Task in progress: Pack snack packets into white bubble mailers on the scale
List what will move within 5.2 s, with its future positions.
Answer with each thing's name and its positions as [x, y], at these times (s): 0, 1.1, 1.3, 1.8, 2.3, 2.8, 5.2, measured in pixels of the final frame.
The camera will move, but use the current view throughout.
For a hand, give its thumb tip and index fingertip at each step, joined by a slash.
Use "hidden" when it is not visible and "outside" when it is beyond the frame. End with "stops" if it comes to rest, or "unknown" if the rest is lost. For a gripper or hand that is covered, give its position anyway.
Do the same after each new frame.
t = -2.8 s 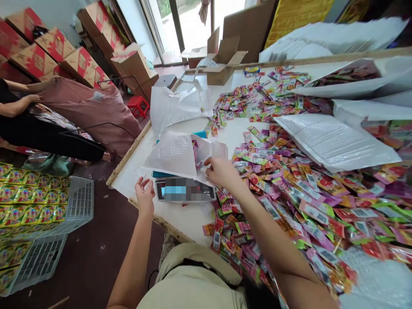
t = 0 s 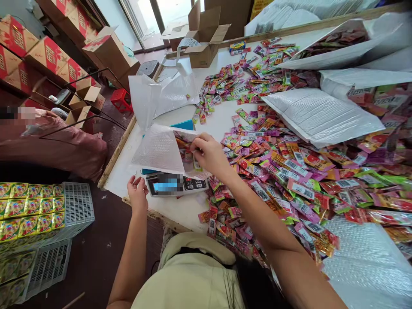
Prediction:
white bubble mailer: [164, 151] [164, 151] [164, 151] [164, 151] [164, 151] [164, 151] [118, 125]
bunch of colorful snack packets: [185, 146] [192, 156] [209, 152] [213, 150] [192, 156] [236, 150] hidden
left hand: [144, 177]/[134, 176] [144, 179]/[135, 179] [144, 179]/[136, 179] [142, 180]/[134, 180] [142, 180]/[134, 179] [142, 180]/[134, 179] [107, 129]/[83, 119]
right hand: [198, 148]/[193, 151] [203, 153]/[199, 156] [221, 151]/[223, 153] [228, 152]/[233, 154] [198, 152]/[189, 151] [259, 142]/[262, 144] unknown

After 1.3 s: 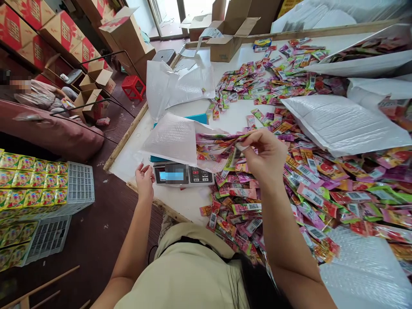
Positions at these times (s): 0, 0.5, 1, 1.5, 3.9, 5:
white bubble mailer: [178, 142] [178, 142] [178, 142] [178, 142] [135, 106] [140, 94]
white bubble mailer: [380, 94] [380, 94] [380, 94] [380, 94] [380, 94] outside
bunch of colorful snack packets: [225, 144] [231, 143] [204, 148] [258, 142] hidden hidden
left hand: [152, 165]/[143, 164] [150, 166]/[142, 165] [150, 166]/[141, 164] [150, 165]/[142, 164] [124, 109]/[102, 95] [161, 90]/[147, 79]
right hand: [238, 144]/[241, 146] [246, 146]/[251, 148] [211, 144]/[202, 143] [285, 136]/[289, 139] unknown

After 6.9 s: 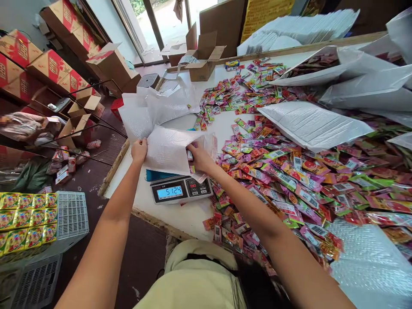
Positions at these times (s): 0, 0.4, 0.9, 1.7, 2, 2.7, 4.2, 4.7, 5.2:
orange snack packet: hidden hidden hidden hidden hidden hidden [258, 172] [282, 186] hidden
left hand: [145, 139]/[146, 144] [144, 139]/[144, 144] [128, 141]/[121, 137] [151, 146]/[150, 141] [151, 146]/[151, 141] [148, 149]/[146, 145] [159, 166]/[159, 161] [151, 170]/[149, 165] [166, 172]/[150, 156]
right hand: [189, 161]/[182, 149] [204, 158]/[204, 157] unknown

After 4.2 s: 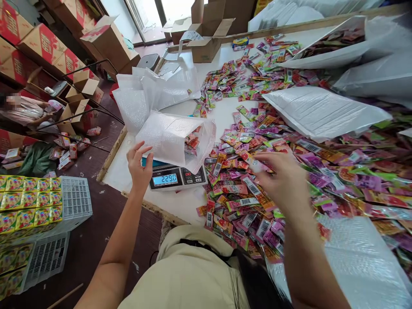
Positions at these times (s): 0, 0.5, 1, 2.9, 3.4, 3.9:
white bubble mailer: [173, 138] [173, 138] [173, 138] [121, 123] [139, 103] [158, 83]
white bubble mailer: [324, 112] [324, 112] [324, 112] [324, 112] [324, 112] [325, 70]
orange snack packet: [252, 161] [274, 176] hidden hidden hidden hidden
left hand: [151, 153]/[152, 148] [144, 157]/[142, 152] [158, 159]/[142, 143] [127, 129]/[109, 127] unknown
right hand: [253, 165]/[250, 158] [281, 174]/[279, 169] [255, 182]/[252, 179] unknown

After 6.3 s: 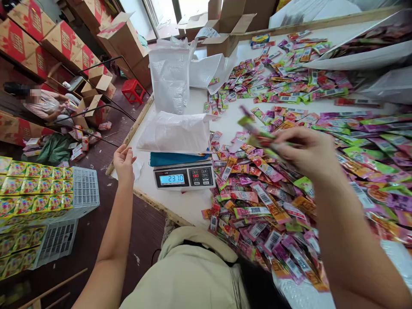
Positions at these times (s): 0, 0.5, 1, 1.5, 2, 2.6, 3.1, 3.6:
green and purple snack packets: hidden hidden hidden hidden [259, 141] [298, 155] hidden hidden
left hand: [131, 149]/[126, 146] [133, 147]/[125, 142] [150, 146]/[141, 134] [153, 147]/[144, 137] [144, 153]/[137, 144] [150, 151]/[142, 140] [148, 149]/[141, 140] [140, 157]/[134, 149]
right hand: [270, 147]/[272, 146] [248, 153]/[244, 151] [221, 156]/[214, 150] [201, 147]/[200, 143] [259, 157]/[272, 156] [293, 173]/[307, 172] unknown

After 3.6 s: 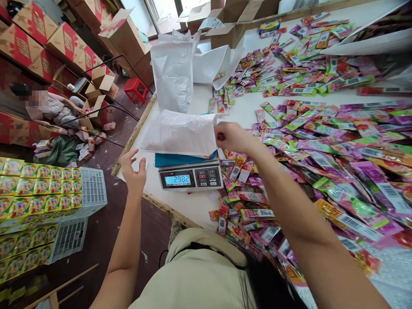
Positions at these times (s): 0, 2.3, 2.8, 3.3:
white bubble mailer: [180, 134] hidden [152, 92] [152, 92]
right hand: [217, 141]/[213, 143] outside unknown

